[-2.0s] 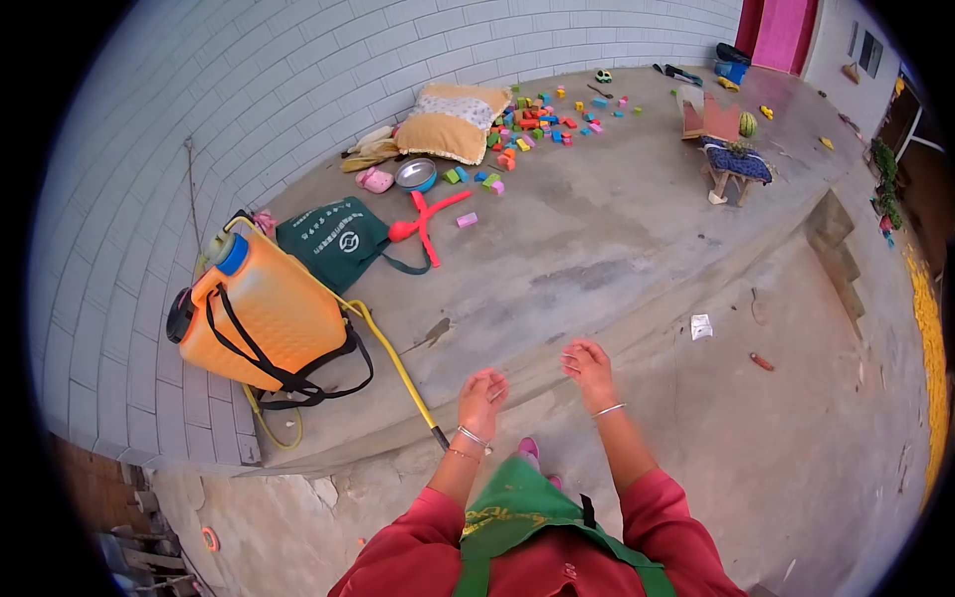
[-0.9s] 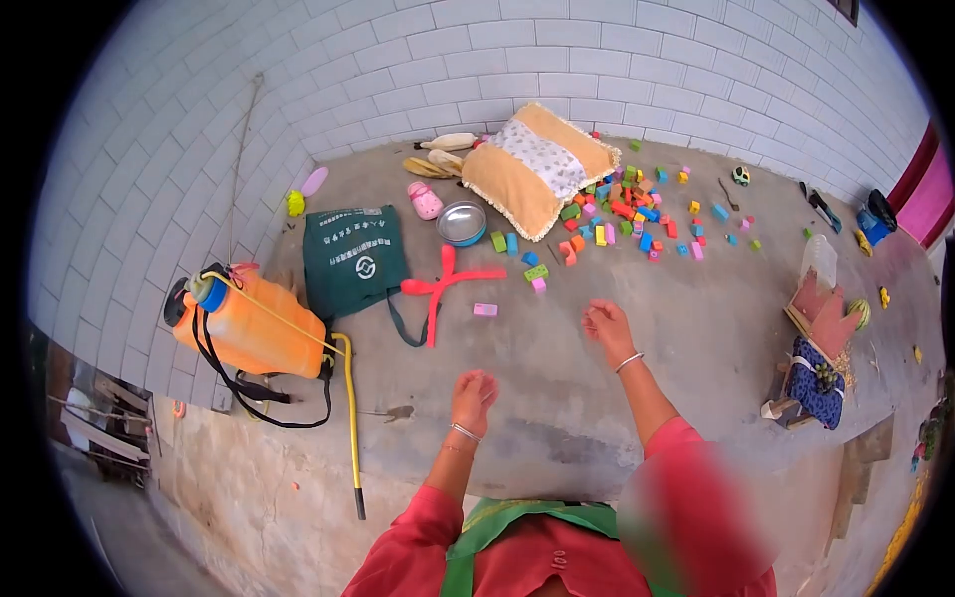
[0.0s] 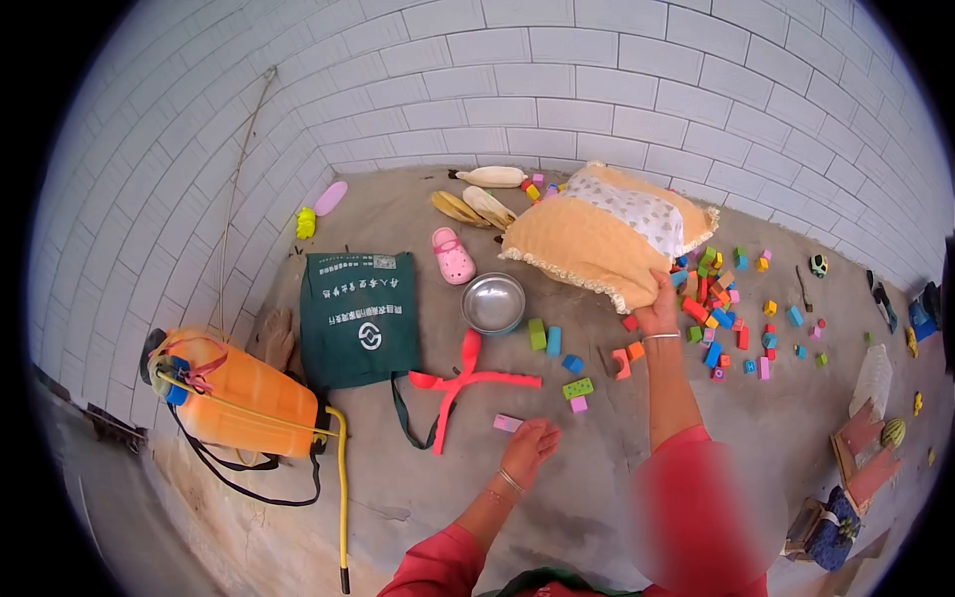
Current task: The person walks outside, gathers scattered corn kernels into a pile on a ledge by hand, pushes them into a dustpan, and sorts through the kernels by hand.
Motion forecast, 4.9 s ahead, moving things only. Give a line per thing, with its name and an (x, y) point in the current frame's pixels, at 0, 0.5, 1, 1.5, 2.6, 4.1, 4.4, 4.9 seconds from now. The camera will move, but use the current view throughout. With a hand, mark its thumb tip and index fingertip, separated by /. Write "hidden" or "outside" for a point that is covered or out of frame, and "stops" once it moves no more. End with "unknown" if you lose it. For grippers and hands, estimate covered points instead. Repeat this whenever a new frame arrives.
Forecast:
orange fringed cushion with floral stripe: (609, 233) (755, 465) outside outside outside (124, 351) (133, 308) (161, 235)
left hand: (540, 426)/(546, 423) (603, 501)/(625, 495) outside/(531, 595) outside unknown
right hand: (652, 271)/(642, 259) outside/(765, 569) outside outside (174, 594)/(168, 582) (118, 331)/(120, 330) (124, 287)/(126, 285) (151, 221)/(154, 221)

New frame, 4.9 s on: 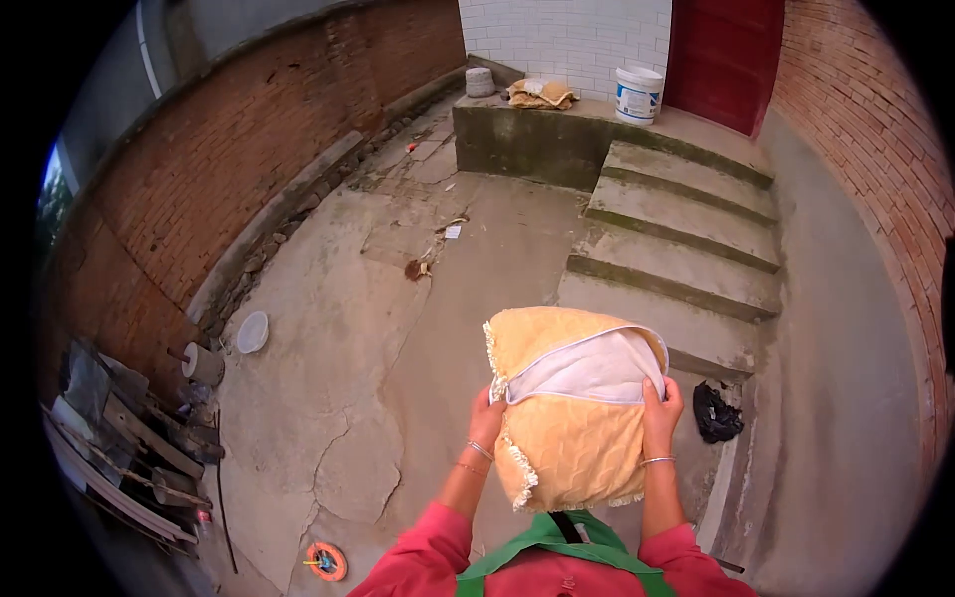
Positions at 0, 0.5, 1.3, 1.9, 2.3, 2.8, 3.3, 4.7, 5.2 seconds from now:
orange fringed cushion with floral stripe: (575, 403) (501, 218) (525, 114) (530, 72) (533, 69) (541, 84) (541, 84) hidden hidden
left hand: (504, 402)/(505, 385) (454, 208)/(452, 202) (496, 99)/(497, 99) (507, 63)/(508, 62) (525, 60)/(524, 56) (529, 65)/(530, 65) (558, 86)/(558, 86) (645, 490)/(641, 493) (731, 574)/(739, 565)
right hand: (649, 383)/(652, 380) (542, 174)/(547, 173) (547, 87)/(550, 89) (544, 51)/(547, 51) (536, 57)/(541, 54) (545, 67)/(550, 68) (541, 84)/(549, 89) (475, 592)/(493, 596) outside

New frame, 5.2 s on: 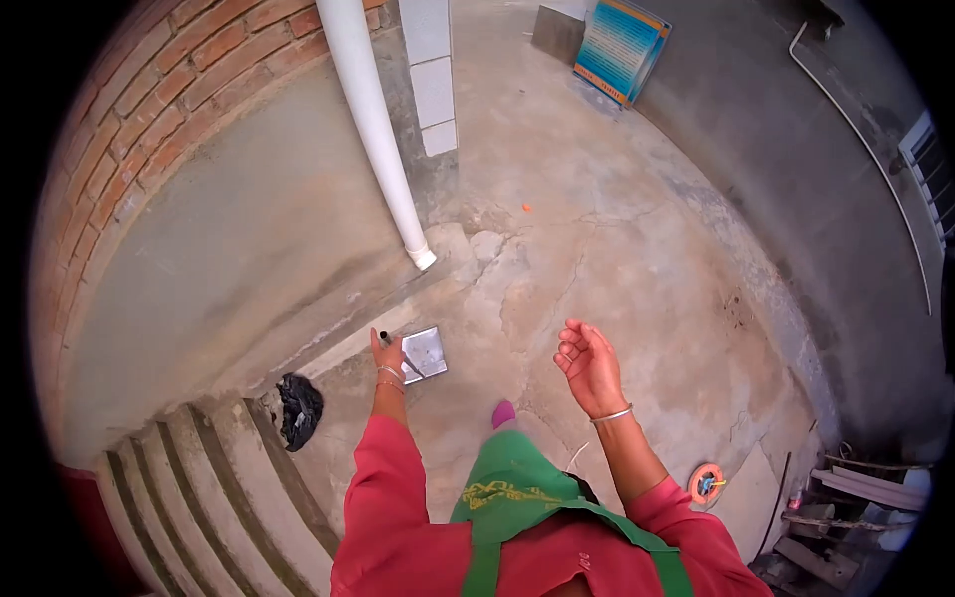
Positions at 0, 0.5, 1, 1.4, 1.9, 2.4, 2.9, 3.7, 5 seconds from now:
long-handled metal dustpan: (422, 354) (476, 311) (574, 162) (537, 128) (473, 133) (463, 138) stops
left hand: (398, 337)/(385, 332) (531, 191)/(527, 205) (580, 72)/(582, 79) (548, 47)/(549, 51) (495, 61)/(495, 63) (484, 53)/(485, 53) outside (374, 4)/(374, 5) (320, 11)/(320, 11)
right hand: (587, 328)/(571, 327) (614, 150)/(605, 151) (625, 65)/(619, 65) (591, 23)/(587, 23) (532, 1)/(529, 2) outside outside outside (315, 6)/(315, 8)

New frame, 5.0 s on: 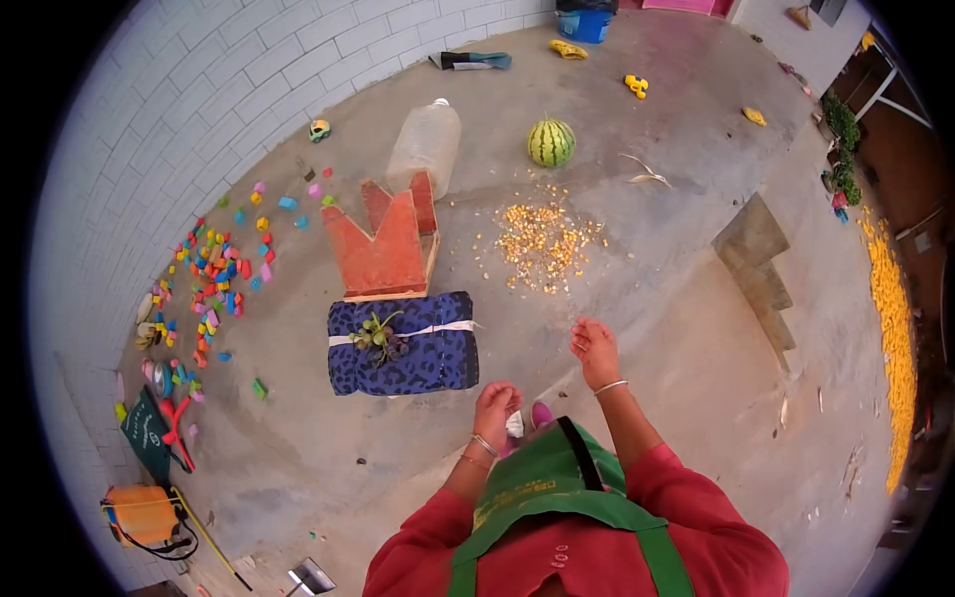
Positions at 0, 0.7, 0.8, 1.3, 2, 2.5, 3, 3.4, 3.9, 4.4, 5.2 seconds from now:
large clear plastic bottle: (425, 148) (425, 148) (425, 148) (425, 148) (431, 94) (393, 71) (336, 580) outside outside outside hidden
left hand: (506, 389)/(508, 385) (541, 289)/(542, 288) (536, 280)/(537, 278) (425, 144)/(414, 145) (404, 119)/(383, 130) (366, 151)/(301, 173) outside outside outside outside unknown
right hand: (588, 321)/(579, 321) (600, 192)/(595, 194) (578, 171)/(573, 173) (476, 103)/(472, 106) (472, 69)/(471, 69) (475, 3)/(469, 1) (269, 510)/(259, 507) outside outside outside unknown

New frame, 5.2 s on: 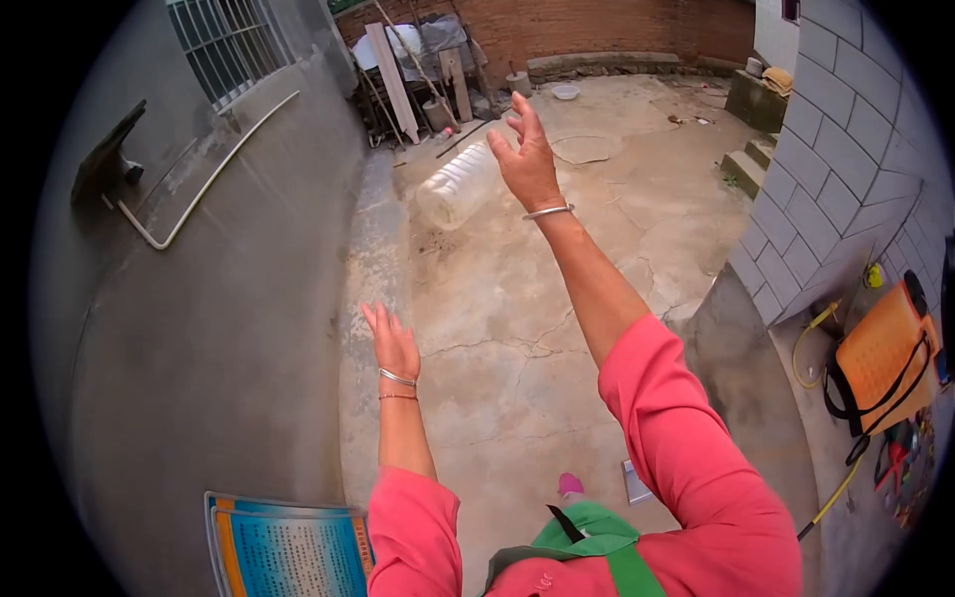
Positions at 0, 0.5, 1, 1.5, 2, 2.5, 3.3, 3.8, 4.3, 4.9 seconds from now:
large clear plastic bottle: (460, 185) (550, 159) hidden hidden hidden hidden hidden hidden hidden hidden
left hand: (385, 319)/(374, 317) (524, 465)/(528, 466) (590, 532)/(592, 532) outside unknown
right hand: (488, 158)/(509, 119) (579, 446)/(578, 441) (614, 582)/(617, 576) outside unknown

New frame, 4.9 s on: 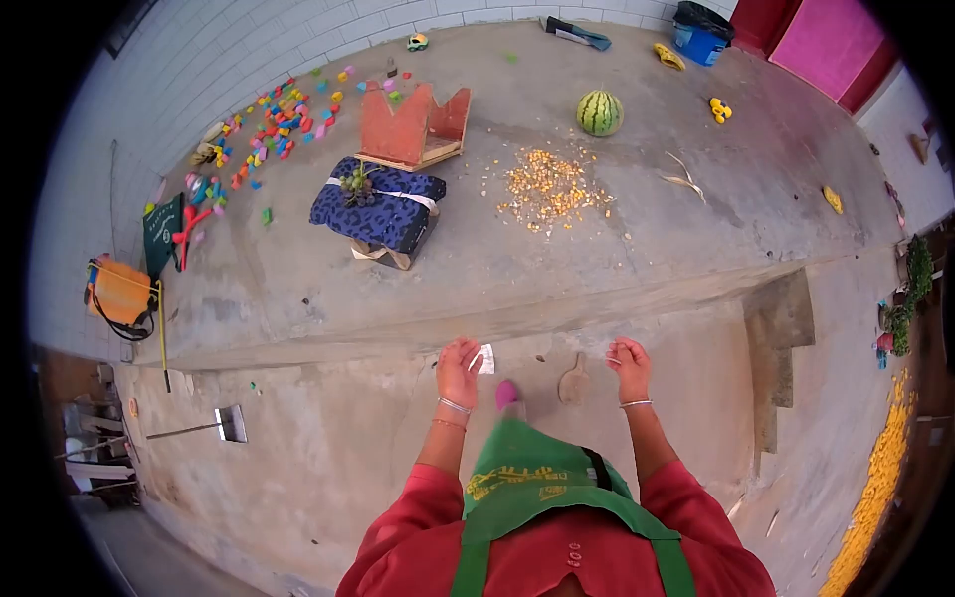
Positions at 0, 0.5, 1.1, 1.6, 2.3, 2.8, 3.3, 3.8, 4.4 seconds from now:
loose yellow corn kernels: (548, 187) (548, 187) (548, 187) (548, 187) (539, 185) (557, 205) (562, 202) (583, 202) (606, 203)
left hand: (456, 343)/(463, 339) (388, 225)/(398, 222) (467, 191)/(456, 192) (462, 172)/(448, 164) (512, 147)/(503, 138) (547, 214)/(534, 194) (588, 204)/(576, 185) (624, 194)/(618, 176) (610, 215)/(605, 196)
right hand: (623, 343)/(618, 339) (598, 238)/(592, 236) (593, 188)/(593, 180) (580, 135)/(579, 127) (507, 134)/(499, 131) (579, 174)/(569, 164) (590, 187)/(582, 177) (629, 185)/(622, 175) (632, 177)/(627, 167)

